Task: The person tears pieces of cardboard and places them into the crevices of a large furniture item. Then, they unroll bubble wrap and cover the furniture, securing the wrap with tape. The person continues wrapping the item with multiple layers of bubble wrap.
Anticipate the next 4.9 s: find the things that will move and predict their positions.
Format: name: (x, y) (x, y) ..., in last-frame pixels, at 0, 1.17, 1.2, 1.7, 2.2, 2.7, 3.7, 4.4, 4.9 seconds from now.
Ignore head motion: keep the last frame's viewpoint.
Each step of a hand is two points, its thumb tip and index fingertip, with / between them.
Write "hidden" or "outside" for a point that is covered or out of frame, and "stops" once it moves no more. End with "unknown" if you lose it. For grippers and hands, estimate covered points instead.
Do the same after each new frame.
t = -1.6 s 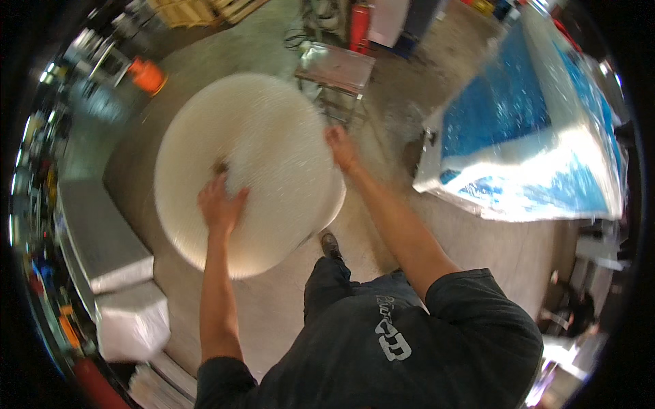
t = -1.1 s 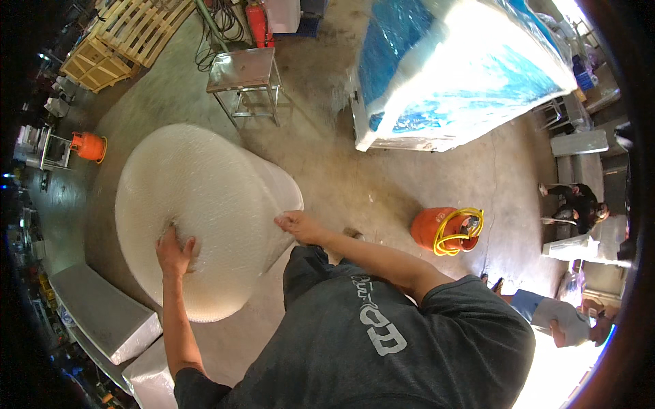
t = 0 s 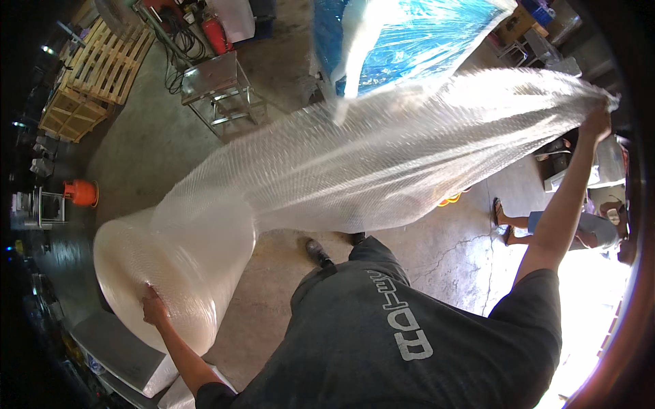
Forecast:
roll of bubble wrap: (276, 189) (354, 200) (365, 190) (406, 71) (401, 34) (375, 61) (388, 67) (377, 81) (378, 81)
large blue plastic-wrapped furniture: (399, 41) (399, 41) (399, 41) (399, 41) (378, 14) (366, 24) (421, 70) (433, 69) (436, 65)
left hand: (149, 284)/(144, 299) (116, 159)/(111, 161) (129, 134)/(122, 137) outside outside outside outside outside outside
right hand: (599, 95)/(600, 96) (566, 97)/(552, 93) (558, 90)/(543, 86) (506, 39)/(496, 35) outside/(466, 2) (489, 4)/(479, 6) (476, 28)/(507, 11) (482, 27)/(511, 20) (485, 31)/(513, 24)

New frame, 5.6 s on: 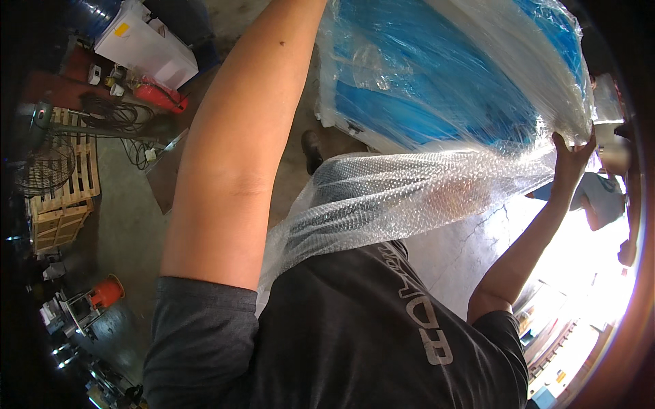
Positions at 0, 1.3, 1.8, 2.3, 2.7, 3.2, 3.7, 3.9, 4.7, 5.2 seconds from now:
roll of bubble wrap: (389, 199) (386, 185) (419, 205) (321, 273) (330, 300) (327, 317) (315, 367) (326, 378) (306, 407) (297, 395)
large blue plastic-wrapped furniture: (450, 77) (449, 60) (414, 59) stops
orange gas cylinder with yellow hose: (461, 194) (461, 194) (461, 194) (459, 188) (460, 189) (462, 228) (448, 290) (443, 306) hidden hidden
left hand: outside outside (411, 244)/(419, 209) (346, 308)/(333, 300) (354, 316)/(342, 310) (357, 323)/(346, 317) (360, 311)/(350, 303) (367, 320)/(361, 313) (456, 326)/(457, 319) (244, 403)/(233, 405)
right hand: (556, 129)/(587, 122) (556, 109)/(591, 116) (458, 200)/(455, 194) (462, 208)/(464, 206) (457, 208)/(460, 207) (454, 246)/(456, 245) (437, 307)/(439, 304) (430, 322)/(431, 319) (458, 299)/(456, 279) (576, 214)/(580, 209)

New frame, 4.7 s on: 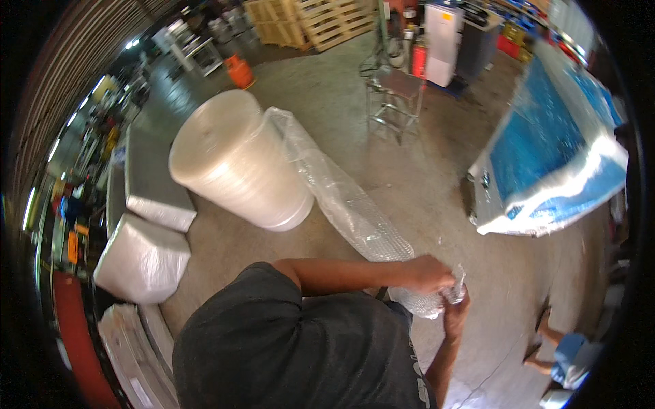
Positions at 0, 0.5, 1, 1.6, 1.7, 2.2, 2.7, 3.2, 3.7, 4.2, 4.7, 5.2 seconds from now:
roll of bubble wrap: (266, 169) (307, 139) (359, 170) (451, 220) (491, 248) (592, 257) (607, 252) (606, 228) (600, 224) (599, 217) (590, 210) (587, 210)
left hand: (437, 291)/(445, 283) (220, 147)/(212, 141) (238, 151)/(225, 146) (268, 133)/(250, 142) (267, 132)/(253, 145) (426, 121)/(412, 112) (566, 208)/(560, 205) (559, 180)/(559, 174) (536, 166)/(530, 157) (556, 168)/(550, 160) (551, 176)/(544, 173) (542, 171)/(534, 164)
right hand: (448, 296)/(461, 281) (581, 341)/(585, 343) unknown

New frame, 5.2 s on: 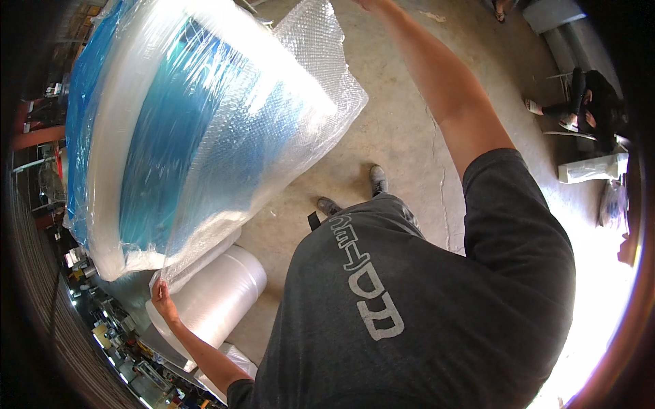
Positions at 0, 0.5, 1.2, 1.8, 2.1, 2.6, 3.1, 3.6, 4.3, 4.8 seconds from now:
roll of bubble wrap: (246, 158) (239, 158) (238, 159) (248, 144) (251, 155) (246, 145) (281, 62) (254, 35) (249, 27) (238, 21)
left hand: (162, 282)/(159, 277) (149, 290)/(146, 283) (157, 291)/(153, 287) (159, 286)/(156, 281) (164, 289)/(162, 285) (161, 293)/(162, 292) (140, 280)/(144, 280) (228, 144)/(226, 135) (235, 85)/(245, 79) (261, 43)/(237, 41)
right hand: outside outside outside (290, 2)/(297, 2) (271, 6)/(275, 3) (256, 3)/(260, 4) outside/(249, 2) (232, 5)/(231, 6) (213, 1)/(216, 7) (197, 7)/(200, 11)

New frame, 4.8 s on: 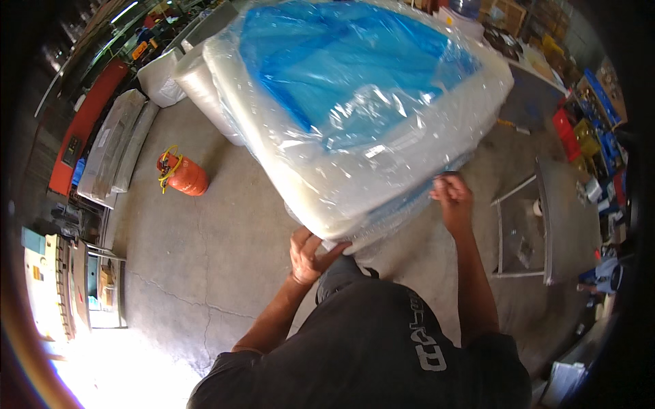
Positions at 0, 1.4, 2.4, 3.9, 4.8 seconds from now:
roll of bubble wrap: (379, 227) (202, 64) (381, 250) (373, 231) (358, 236)
red tape dispenser: hidden outside (390, 286) (390, 241) (417, 225)
left hand: (345, 241)/(322, 232) (337, 247)/(322, 236) (363, 291)/(361, 270) (390, 261)/(390, 252) (333, 247)/(330, 247)
right hand: (440, 179)/(436, 180) outside (406, 302)/(404, 256) (397, 263)/(389, 225) (425, 235)/(418, 220)

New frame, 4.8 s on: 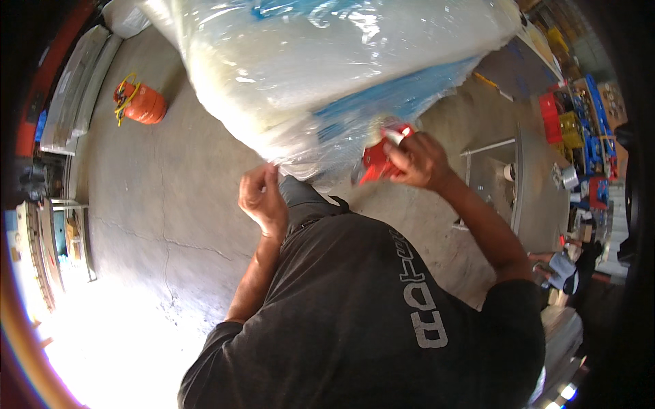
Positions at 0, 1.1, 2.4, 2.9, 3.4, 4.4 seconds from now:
roll of bubble wrap: (312, 158) (370, 129) (356, 152) (177, 18) (177, 18) (217, 32)
red tape dispenser: (383, 153) (493, 85) (543, 91) (481, 12) outside hidden
left hand: (281, 169)/(277, 170) (340, 167)/(346, 140) (341, 189)/(351, 167) (267, 179)/(284, 166) (172, 64)/(175, 51) (173, 11)/(175, 7)
right hand: (391, 167)/(385, 147) (494, 98)/(494, 75) (572, 93)/(586, 96) unknown

